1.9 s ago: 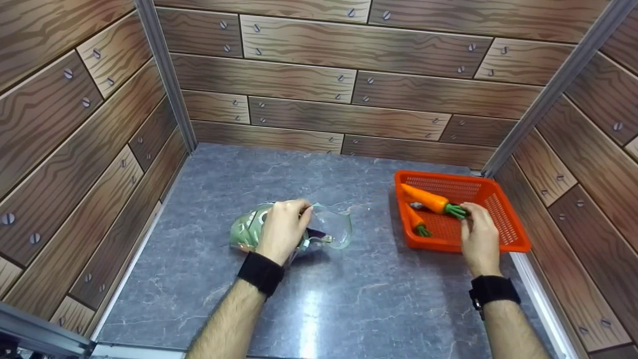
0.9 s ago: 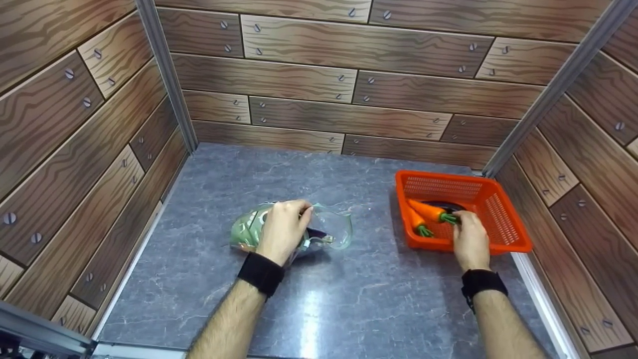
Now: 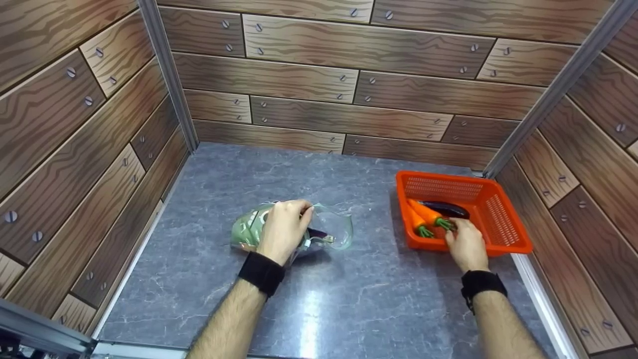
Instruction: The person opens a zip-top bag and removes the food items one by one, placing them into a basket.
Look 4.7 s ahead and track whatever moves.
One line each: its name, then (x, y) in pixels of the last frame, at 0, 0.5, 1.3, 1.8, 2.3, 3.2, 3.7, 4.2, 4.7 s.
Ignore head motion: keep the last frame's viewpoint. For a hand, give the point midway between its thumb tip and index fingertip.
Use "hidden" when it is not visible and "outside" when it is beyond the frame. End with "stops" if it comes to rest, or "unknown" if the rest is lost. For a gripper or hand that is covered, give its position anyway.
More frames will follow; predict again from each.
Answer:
left hand: (323, 213) (323, 213) (323, 214) (323, 213) (323, 214) (325, 214) (326, 215) (330, 220) (332, 226)
right hand: (454, 228) (447, 220) (411, 210) (389, 215) (369, 227) (341, 238) (335, 239) (331, 243) (332, 246)

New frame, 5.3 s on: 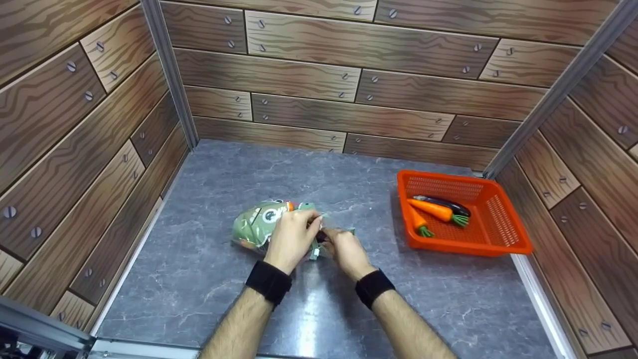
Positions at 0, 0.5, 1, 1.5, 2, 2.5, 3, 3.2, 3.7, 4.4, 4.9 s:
dark purple eggplant: (320, 235) (321, 231) (328, 226) (337, 220) (349, 218) (371, 211) (402, 204) (416, 202) (433, 203) (439, 214) (439, 220)
right hand: (332, 242) (339, 238) (349, 234) (362, 228) (376, 225) (401, 218) (428, 212) (440, 211) (455, 212) (460, 219) (458, 225)

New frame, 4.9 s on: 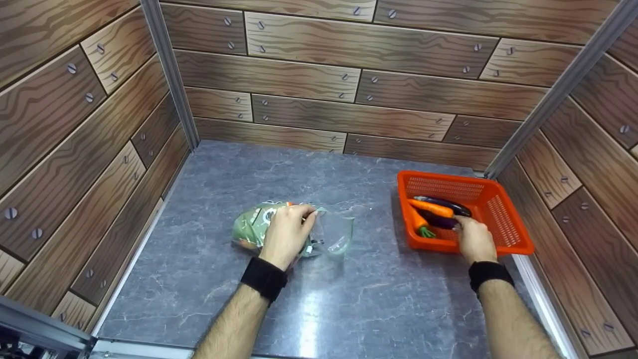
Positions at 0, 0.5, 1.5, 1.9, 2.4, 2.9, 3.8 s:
orange plastic basket: (465, 213) (465, 213) (452, 239) stops
dark purple eggplant: (439, 220) (438, 223) (430, 253) stops
right hand: (459, 225) (455, 229) (443, 261) (434, 248) (403, 236) (370, 237) (336, 239)

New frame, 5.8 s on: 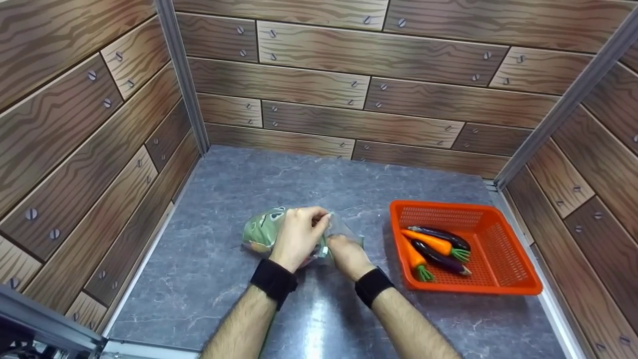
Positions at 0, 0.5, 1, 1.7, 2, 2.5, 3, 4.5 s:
clear zip-top bag with green print: (297, 233) (308, 227) stops
dark purple eggplant: hidden (321, 230) (334, 199) (366, 195) (380, 191) (405, 197) (424, 206) (476, 233)
left hand: (339, 219) (327, 193) (307, 179) (309, 182) stops

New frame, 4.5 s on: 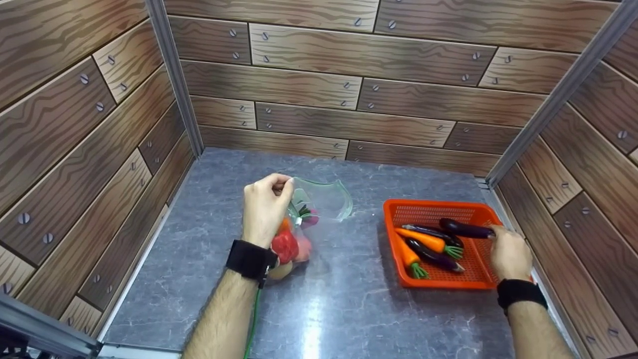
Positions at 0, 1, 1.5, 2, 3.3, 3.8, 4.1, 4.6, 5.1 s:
dark purple eggplant: (468, 229) (472, 240) (469, 244) hidden (475, 254) stops
left hand: (303, 185) (303, 187) (301, 185) (303, 188) (318, 188) (319, 189) (320, 191) stops
right hand: (494, 234) (493, 247) (482, 237) (455, 218) (359, 221) (333, 228) (323, 232) stops

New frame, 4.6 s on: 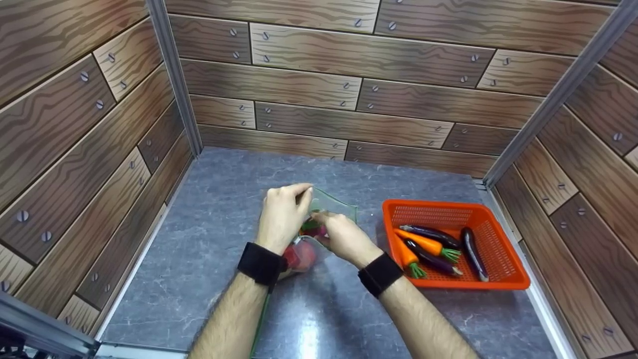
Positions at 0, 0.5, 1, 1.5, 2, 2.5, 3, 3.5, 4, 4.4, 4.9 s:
orange carrot with green top: hidden hidden hidden hidden hidden (312, 230) (318, 219) (331, 210) (348, 205) (363, 203) (387, 200)
left hand: (322, 192) (324, 192) (325, 199) (324, 205) (325, 204) (325, 202) (323, 198) (318, 197) stops
right hand: (321, 233) (320, 230) (326, 232) (332, 242) (334, 240) (337, 236) (346, 224) (360, 215) (377, 213) (393, 212) (416, 210)

